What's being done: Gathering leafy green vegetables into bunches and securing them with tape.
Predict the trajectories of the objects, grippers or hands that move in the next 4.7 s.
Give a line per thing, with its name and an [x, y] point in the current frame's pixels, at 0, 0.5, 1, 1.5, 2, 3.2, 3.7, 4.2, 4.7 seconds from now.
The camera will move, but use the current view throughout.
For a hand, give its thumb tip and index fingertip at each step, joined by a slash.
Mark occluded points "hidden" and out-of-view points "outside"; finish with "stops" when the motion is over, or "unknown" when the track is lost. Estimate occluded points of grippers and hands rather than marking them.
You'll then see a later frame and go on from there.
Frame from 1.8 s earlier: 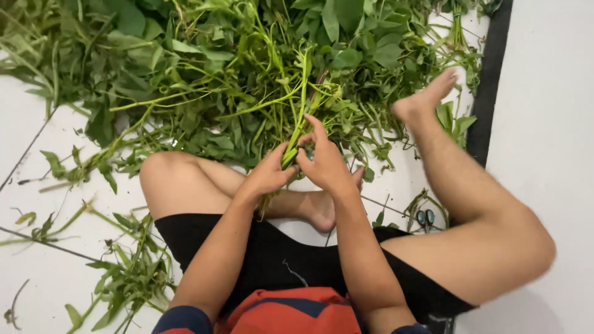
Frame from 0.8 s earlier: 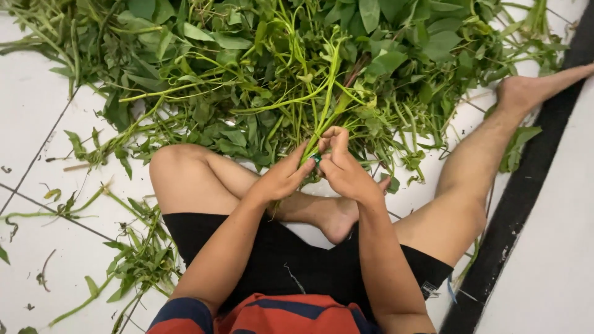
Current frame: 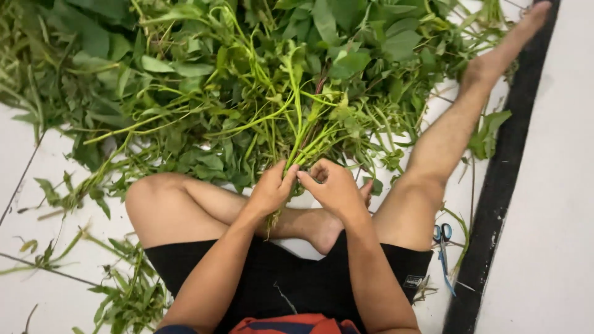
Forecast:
bunch of leafy greens: [306, 125] [302, 119] [298, 114] [303, 120] [310, 122] [314, 125] [311, 123] [319, 117] [325, 112]
green tape roll: hidden hidden hidden hidden hidden hidden [320, 179] [304, 172] [311, 167]
left hand: [295, 167]/[292, 177] [288, 164]/[293, 169] [289, 163]/[292, 168] [305, 172]/[308, 160] [315, 179]/[302, 182] [315, 179]/[303, 175] [316, 181]/[299, 181] [318, 171]/[299, 182] [316, 168]/[305, 181]
right hand: [300, 176]/[313, 180] [301, 171]/[311, 173] [297, 170]/[302, 165] [313, 177]/[311, 167] [300, 189]/[331, 175] [308, 187]/[311, 190] [309, 187]/[307, 191] [310, 190]/[312, 179] [311, 181]/[313, 185]

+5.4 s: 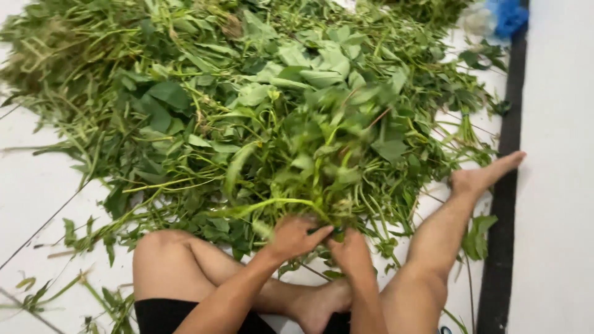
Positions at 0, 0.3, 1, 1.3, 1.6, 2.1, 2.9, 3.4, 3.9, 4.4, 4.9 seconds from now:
bunch of leafy greens: [329, 162] [357, 129] [324, 184] [325, 174] [329, 161] [315, 175] [308, 169] [308, 169] [310, 190] stops
green tape roll: [317, 229] [339, 194] [308, 234] [313, 223] [322, 218] [300, 226] [302, 226] [298, 229] [287, 231] [285, 227] [298, 233]
blue-handled scissors: [440, 333] [440, 333] [440, 333] [440, 333] [440, 333] [440, 333] [440, 333] [440, 333] [440, 333] [428, 333] [485, 309]
left hand: [335, 224]/[314, 234] [354, 191]/[339, 200] [322, 235]/[298, 247] [325, 227]/[301, 237] [337, 216]/[302, 231] [305, 223]/[296, 234] [314, 228]/[301, 236] [304, 233]/[299, 232] [290, 240]/[290, 219] [295, 232]/[286, 213] [303, 238]/[296, 218]
right hand: [329, 238]/[340, 237] [353, 193]/[366, 194] [315, 253]/[311, 245] [320, 240]/[313, 239] [331, 224]/[336, 234] [296, 233]/[307, 233] [315, 227]/[321, 236] [313, 228]/[313, 234] [336, 248]/[348, 238] outside [498, 317]/[509, 306]

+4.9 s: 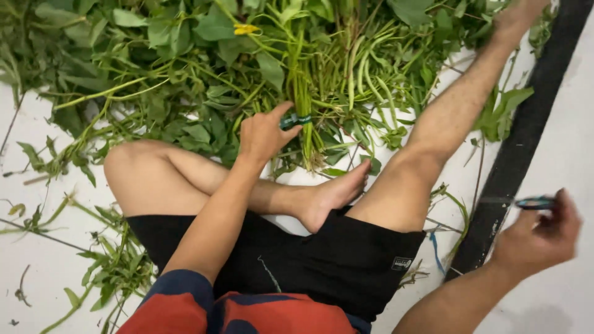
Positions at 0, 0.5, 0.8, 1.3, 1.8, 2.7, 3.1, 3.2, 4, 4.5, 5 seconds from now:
bunch of leafy greens: [295, 60] [295, 60] [295, 60] [295, 60] [295, 60] [295, 60] [295, 60] [295, 60] [295, 60] [295, 60] [276, 62]
green tape roll: [290, 122] [294, 121] [290, 127] [289, 130] [289, 131] [390, 155] [458, 168] [469, 165] [463, 171] stops
blue-handled scissors: [524, 202] [372, 95] [320, 124] [306, 124] [307, 126] [404, 208] [429, 230] stops
left hand: [296, 127]/[286, 103] [299, 133]/[292, 104] [292, 139]/[294, 111] [288, 139]/[294, 116] [285, 141]/[295, 115] [383, 165]/[413, 134] [430, 166]/[432, 122] [400, 150]/[400, 114] [270, 116]/[259, 104] [272, 114]/[256, 105] [244, 157]/[235, 143]
right hand: [531, 203]/[553, 192] [384, 101]/[410, 97] [328, 138]/[356, 100] [310, 137]/[330, 105] [311, 138]/[328, 112] [420, 205]/[445, 186] [457, 183]/[464, 178] [464, 178]/[472, 175] [461, 176]/[497, 183] [304, 140]/[326, 122] [280, 134]/[308, 114]

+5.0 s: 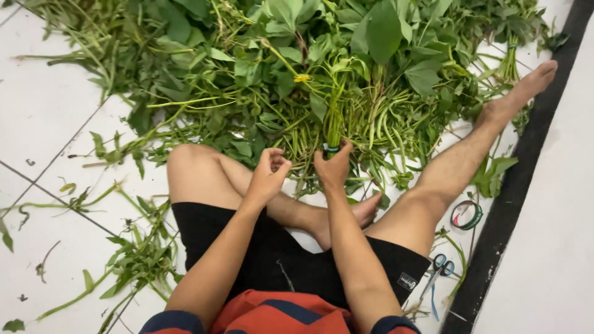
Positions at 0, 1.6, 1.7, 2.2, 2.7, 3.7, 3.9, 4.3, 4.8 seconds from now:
bunch of leafy greens: [332, 93] outside outside outside outside outside outside [289, 88] outside
long thick green stem: hidden hidden hidden hidden hidden [203, 19] [220, 23] [164, 38] [143, 4]
left hand: [290, 163]/[282, 152] [243, 43]/outside [232, 19]/outside outside outside [158, 59]/[164, 32] [170, 54]/[174, 28] [196, 33]/[190, 24] [114, 34]/[114, 27]
right hand: [319, 151]/[342, 139] [264, 138]/[277, 24] [262, 119]/[268, 24] outside outside [313, 20]/[323, 2] [319, 48]/[324, 9] [271, 119]/[298, 76] [450, 10]/outside

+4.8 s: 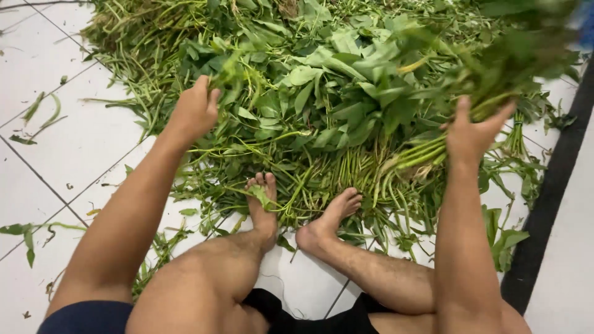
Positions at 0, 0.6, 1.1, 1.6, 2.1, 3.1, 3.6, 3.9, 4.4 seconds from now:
bunch of leafy greens: [483, 97] [242, 75] [81, 169] [96, 177] stops
long thick green stem: [227, 74] [291, 100] stops
handful of loose leafy stems: hidden hidden hidden hidden hidden [353, 152] [353, 152] [345, 141] [335, 134]
left hand: [218, 94]/[218, 90] [249, 119]/[246, 128] [126, 194]/[106, 206] [135, 204]/[109, 208] [134, 198]/[124, 192] [259, 161]/[257, 151] [322, 174]/[313, 160] [304, 144]/[304, 149] [265, 119]/[267, 125]
right hand: [459, 101]/[510, 99] [226, 103]/[240, 83] [293, 190]/[289, 176] [296, 167]/[296, 158] [453, 42]/[438, 39] [335, 165]/[364, 163] [339, 166]/[368, 164] [347, 167]/[375, 165] [352, 168]/[375, 166]

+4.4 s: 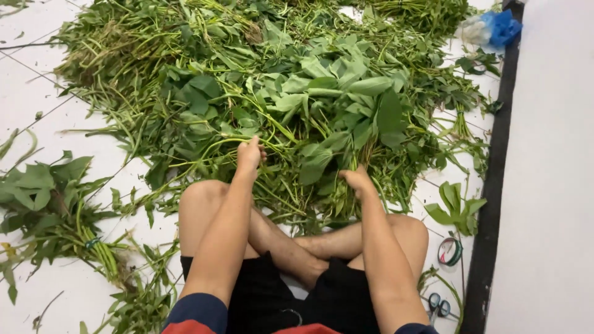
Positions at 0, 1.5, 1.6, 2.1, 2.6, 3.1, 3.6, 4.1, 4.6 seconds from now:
broad-leaved sprig: hidden [320, 187] [323, 191] [363, 238] [408, 220] [389, 197] [394, 128] [342, 99] [342, 99]
left hand: [256, 138]/[258, 144] [318, 169]/[311, 161] [315, 173]/[309, 164] [308, 162]/[305, 168] [315, 166]/[297, 164] [303, 161]/[297, 157] [305, 156]/[302, 157] [310, 151]/[302, 164] [316, 167]/[291, 164]
right hand: [340, 172]/[360, 168] [331, 180]/[334, 174] [325, 184]/[334, 170] [355, 236]/[335, 206] [349, 187]/[366, 177] [379, 172]/[383, 163] [423, 68]/[431, 79] [362, 173]/[375, 146] [361, 233]/[373, 224]

